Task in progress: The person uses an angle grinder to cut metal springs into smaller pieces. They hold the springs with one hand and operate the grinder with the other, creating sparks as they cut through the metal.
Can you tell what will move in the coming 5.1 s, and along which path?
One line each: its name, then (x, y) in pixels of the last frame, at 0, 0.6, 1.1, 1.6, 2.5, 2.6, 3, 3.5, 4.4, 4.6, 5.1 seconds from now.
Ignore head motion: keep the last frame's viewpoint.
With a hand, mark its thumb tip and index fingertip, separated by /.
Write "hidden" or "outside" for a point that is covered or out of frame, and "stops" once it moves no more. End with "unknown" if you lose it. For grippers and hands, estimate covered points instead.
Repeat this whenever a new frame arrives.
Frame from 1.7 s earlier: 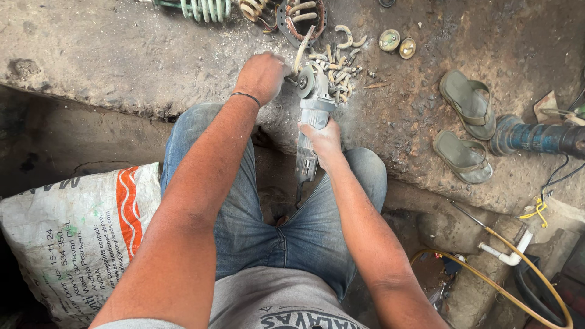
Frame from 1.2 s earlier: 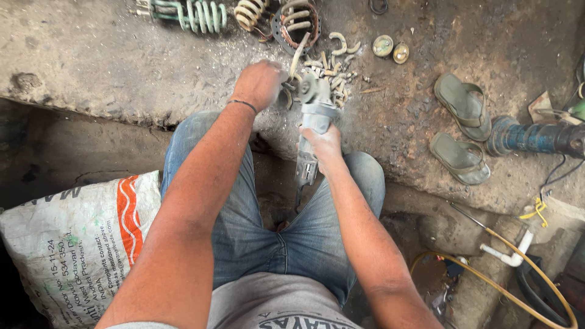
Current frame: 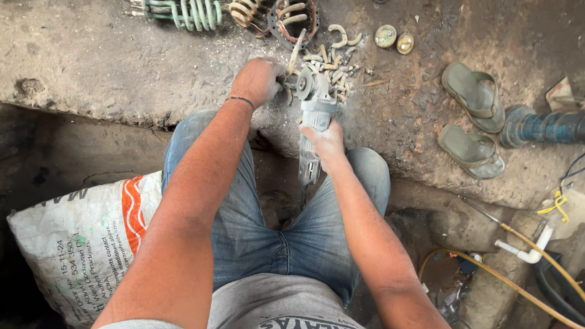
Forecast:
grey angle grinder: (315, 117) (312, 121) (311, 123) (310, 121) (327, 112) (328, 111) (328, 112) (326, 118) (313, 122) stops
beige metal coil with a straight stem: (287, 79) (290, 77) (291, 77) (291, 79) (281, 79) (283, 79) (277, 90) (268, 87) (279, 84) stops
left hand: (277, 86)/(282, 79) (277, 81)/(285, 79) (278, 81)/(284, 81) (278, 82)/(285, 81) (284, 65)/(270, 60) (290, 71)/(275, 63) (274, 87)/(291, 78) (254, 91)/(258, 85) (272, 81)/(271, 79) (275, 81)/(271, 80) (278, 81)/(269, 83)
right hand: (302, 128)/(309, 119) (298, 131)/(306, 122) (297, 131)/(306, 123) (297, 130)/(304, 123) (314, 117)/(320, 109) (314, 117)/(319, 110) (315, 116)/(319, 111) (312, 122)/(316, 116) (300, 131)/(307, 121) stops

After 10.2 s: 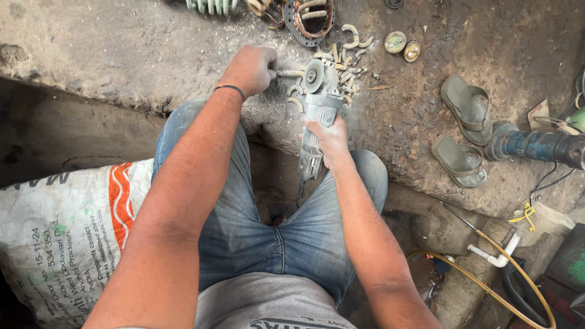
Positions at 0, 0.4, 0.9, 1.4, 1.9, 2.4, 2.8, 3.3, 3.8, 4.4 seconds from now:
grey angle grinder: (318, 113) (313, 114) (306, 114) (307, 112) (306, 112) (312, 113) (308, 114) (307, 111) (317, 109) (318, 96)
beige metal coil with a straight stem: (284, 73) (282, 68) (279, 68) (281, 69) (281, 69) (279, 70) (280, 70) (281, 79) (283, 59) hidden
left hand: (275, 71)/(275, 71) (268, 63)/(269, 62) (270, 68)/(266, 62) (268, 72)/(273, 64) (266, 70)/(273, 63) (279, 69)/(269, 66) (276, 71)/(269, 71) (274, 73)/(270, 78) (272, 59)/(262, 62) (245, 40)/(242, 19)
right hand: (307, 123)/(312, 113) (300, 122)/(306, 113) (293, 122)/(301, 113) (295, 118)/(299, 112) (292, 120)/(298, 112) (300, 119)/(305, 112) (294, 119)/(300, 111) (293, 118)/(299, 111) (307, 114)/(311, 108) (308, 98)/(327, 77)

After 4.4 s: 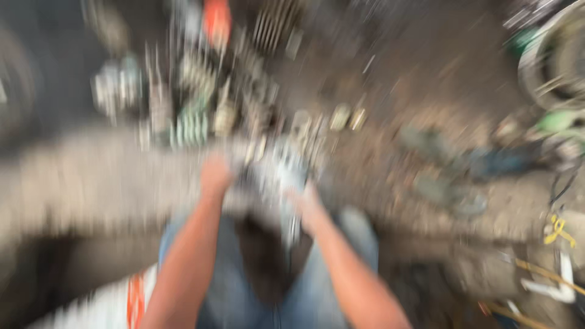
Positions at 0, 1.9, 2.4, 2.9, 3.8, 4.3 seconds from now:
grey angle grinder: (292, 183) (292, 209) (305, 218) (301, 236) (345, 240) (355, 232)
right hand: (283, 187)/(296, 167) (278, 230)/(276, 224) (295, 236)/(292, 223) (295, 243)/(295, 229) (343, 240)/(337, 233) (354, 236)/(347, 229)

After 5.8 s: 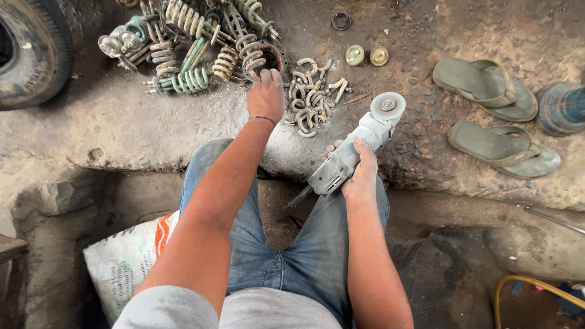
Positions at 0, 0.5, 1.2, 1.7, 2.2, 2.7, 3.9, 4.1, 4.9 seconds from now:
motor stator ring with copper windings: (266, 62) (265, 98) (113, 110) (116, 121) stops
green metal coil: (187, 81) (187, 81) (187, 81) (187, 81) (191, 79) (197, 81) (265, 75) (265, 75) (249, 87)
grey-brown metal coil: (164, 58) (164, 58) (164, 58) (164, 58) (164, 58) (165, 60) (169, 83) stops
left hand: (273, 90)/(271, 79) (274, 107)/(266, 107) (129, 101)/(123, 110) (164, 96)/(153, 86) (199, 106)/(183, 82) (192, 95)/(188, 80) (254, 102)/(247, 102) (268, 108)/(265, 97) (274, 99)/(274, 101)

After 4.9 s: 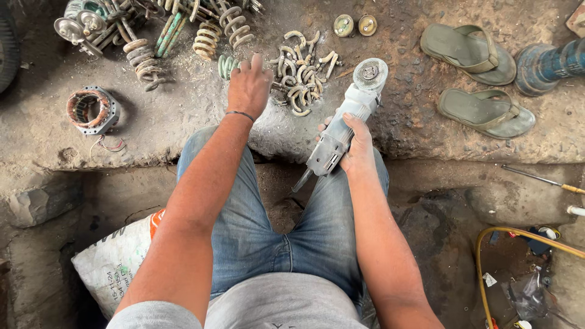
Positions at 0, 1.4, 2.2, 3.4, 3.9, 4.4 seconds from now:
grey angle grinder: (349, 115) (354, 113) (349, 114) (306, 130) stops
green metal coil: (234, 69) (248, 112) (255, 104) (262, 104) stops
left hand: (261, 80)/(261, 83) (315, 170)/(322, 142) (245, 111)/(246, 88) (253, 109)/(252, 101) (251, 116)/(250, 100) (254, 112)/(253, 99)
right hand: (347, 117)/(339, 111) (346, 114)/(346, 111) (341, 117)/(342, 114) (295, 137)/(305, 126) stops

